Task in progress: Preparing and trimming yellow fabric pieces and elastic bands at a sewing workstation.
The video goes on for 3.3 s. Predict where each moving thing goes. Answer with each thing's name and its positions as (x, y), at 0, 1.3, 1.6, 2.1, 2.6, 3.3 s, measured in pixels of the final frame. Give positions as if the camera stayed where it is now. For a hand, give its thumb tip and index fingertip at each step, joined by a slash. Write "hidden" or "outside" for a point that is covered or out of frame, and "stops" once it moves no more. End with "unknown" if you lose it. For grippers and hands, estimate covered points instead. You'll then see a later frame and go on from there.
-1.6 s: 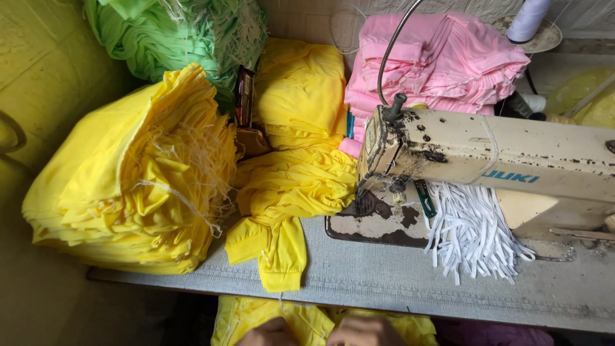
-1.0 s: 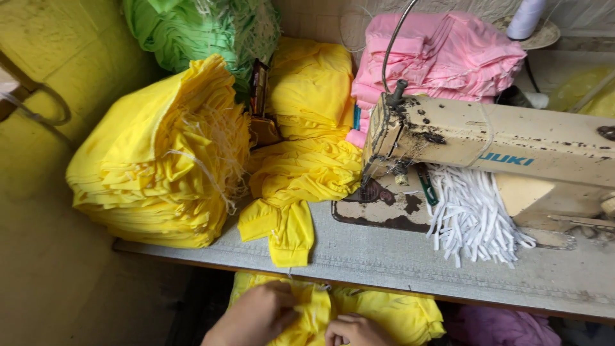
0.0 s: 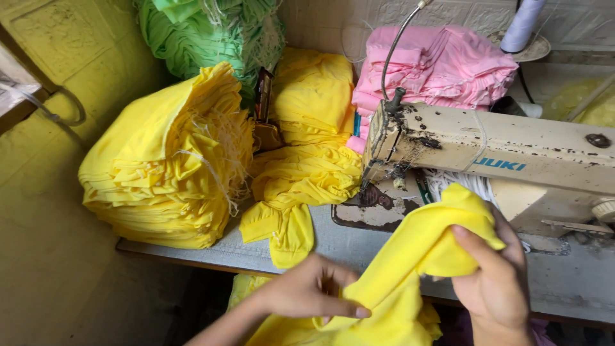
yellow fabric garment: (408, 269) (378, 266) (391, 279) (380, 277) (390, 275) (381, 268)
green thread snips: (425, 190) (425, 190) (425, 190) (425, 190) (439, 189) (400, 284)
left hand: (361, 310)/(356, 296) (319, 209)/(307, 227) (390, 267)/(378, 254) (377, 276)/(374, 278) (374, 271)/(370, 270) (373, 264)/(369, 262)
right hand: (455, 234)/(459, 203) (447, 227)/(435, 213) (406, 237)/(395, 235) (413, 208)/(410, 205) (448, 204)/(441, 187) (393, 265)/(395, 291)

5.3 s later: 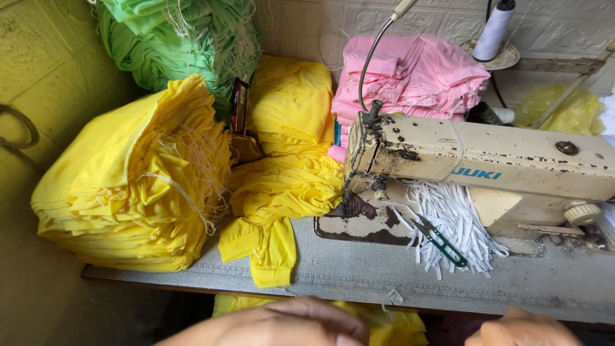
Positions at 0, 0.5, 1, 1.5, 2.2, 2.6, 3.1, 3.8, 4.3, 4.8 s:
yellow fabric garment: hidden (340, 270) (346, 250) (349, 259) stops
white elastic strip: hidden hidden hidden hidden (420, 218) (387, 257) (370, 238) (306, 226) (357, 228) (365, 222)
left hand: (348, 342)/outside (330, 224)/(333, 216) (331, 212)/(338, 207) (321, 184)/(315, 189) (323, 212)/(328, 221) (374, 249)/(377, 262) (314, 223)/(311, 241) (265, 194)/(273, 198) (327, 219)/(336, 220) (280, 183)/(279, 184)
right hand: outside (372, 224)/(364, 219) (373, 210)/(354, 208) (421, 195)/(424, 196) (429, 224)/(422, 226) (382, 264)/(370, 248) (434, 262)/(427, 253) (440, 256)/(438, 247) (391, 241)/(371, 258) (456, 276)/(439, 276)

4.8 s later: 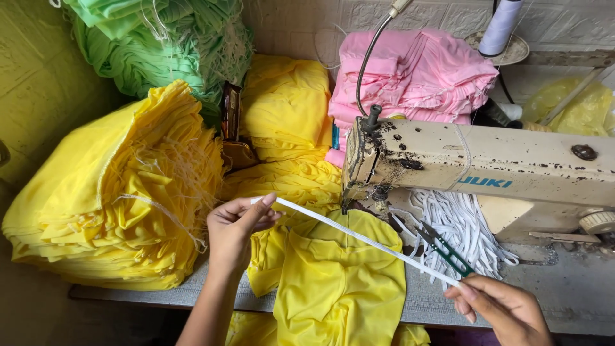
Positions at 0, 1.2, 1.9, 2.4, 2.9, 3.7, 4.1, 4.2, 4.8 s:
white elastic strip: (363, 239) (378, 289) (394, 271) (384, 269) (362, 266) (349, 270) (352, 280) stops
left hand: (271, 200)/(270, 201) (348, 238)/(349, 250) (370, 260)/(370, 271) (366, 263)/(364, 270) (367, 263)/(364, 256) (341, 223)/(342, 220) (342, 236)/(343, 235) (342, 235)/(343, 234) (339, 237)/(344, 227)
right hand: (463, 296)/(444, 295) (451, 291)/(447, 279) (378, 266)/(378, 268) (374, 271)/(377, 265) (374, 259)/(375, 259) (352, 223)/(351, 223) (352, 240)/(352, 237) stops

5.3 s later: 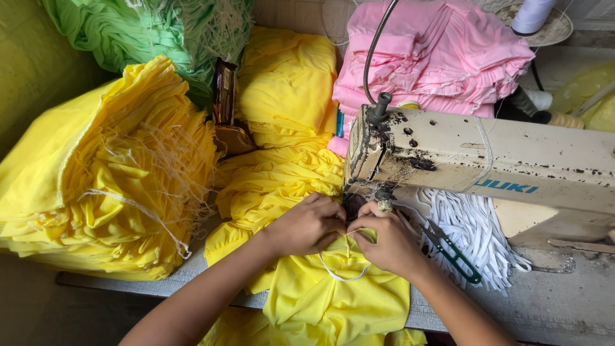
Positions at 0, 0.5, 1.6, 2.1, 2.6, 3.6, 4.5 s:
yellow fabric garment: (338, 288) (334, 284) (332, 279) (342, 283) (344, 289) (340, 285) (291, 250)
white elastic strip: (346, 279) (343, 244) (350, 227) (372, 224) (372, 225) (373, 224) (328, 221)
left hand: (340, 235)/(342, 230) (337, 223)/(340, 219) (338, 213)/(343, 203) (377, 234)/(353, 196) (377, 238)/(355, 200) (381, 247)/(356, 197) (309, 225)/(345, 212)
right hand: (356, 235)/(350, 233) (380, 246)/(353, 218) (380, 232)/(357, 204) (564, 257)/(572, 230) (559, 279)/(555, 250) (538, 279)/(585, 244) (545, 272)/(577, 245)

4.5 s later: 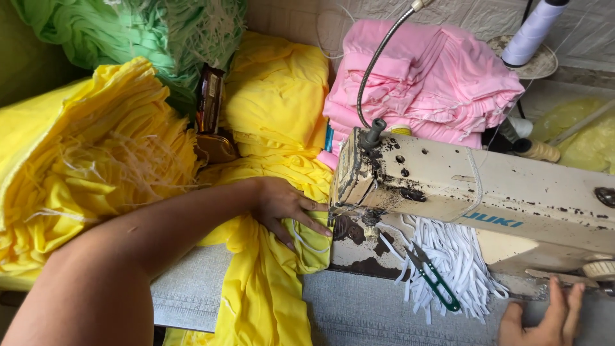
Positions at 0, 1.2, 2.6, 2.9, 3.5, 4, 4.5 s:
yellow fabric garment: (269, 274) (288, 292) (289, 303) (268, 262) (251, 281) (268, 296) (263, 299)
green thread snips: (432, 279) (376, 253) (420, 258) stops
white elastic strip: (309, 244) (314, 258) (314, 258) (310, 265) (323, 278) (333, 289) (323, 296)
left hand: (289, 248)/(328, 236) (324, 176)/(332, 168) (288, 326)/(285, 278) (238, 249)/(248, 227) (324, 318)/(288, 310) outside outside
right hand: (523, 307)/(554, 282) (380, 289)/(373, 241) (331, 289)/(335, 271) (313, 317)/(309, 317) outside outside outside

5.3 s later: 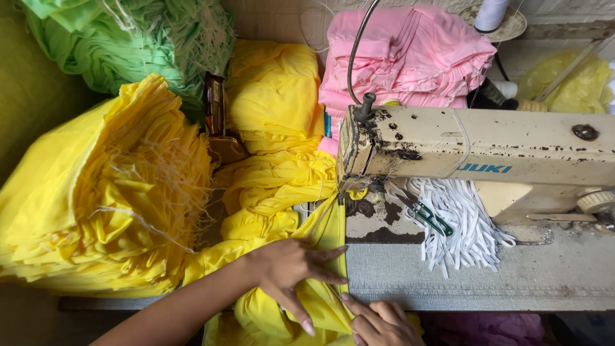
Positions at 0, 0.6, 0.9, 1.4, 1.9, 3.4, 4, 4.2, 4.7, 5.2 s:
yellow fabric garment: (288, 269) (281, 247) (276, 249) (270, 252) (296, 262) (289, 267) (284, 270) (284, 271) (280, 269) (274, 268)
white elastic strip: (340, 249) (337, 240) (340, 243) (347, 248) (354, 254) (347, 254) (344, 261) (344, 262) (335, 298) (336, 250)
left hand: (306, 333)/(348, 285) (323, 270)/(344, 230) (329, 247)/(338, 209) (341, 265)/(312, 255) outside/(351, 312) (356, 342)/(345, 298) outside/(335, 329) outside/(331, 335) (323, 336)/(349, 286) (329, 282)/(343, 239)
right hand: (357, 329)/(362, 336) (353, 275)/(354, 274) (352, 245)/(350, 247) (338, 301)/(319, 273) (373, 309)/(376, 294) (352, 334)/(357, 330) (355, 329)/(356, 330) (354, 326)/(352, 325) (359, 323)/(358, 330) (353, 284)/(352, 282)

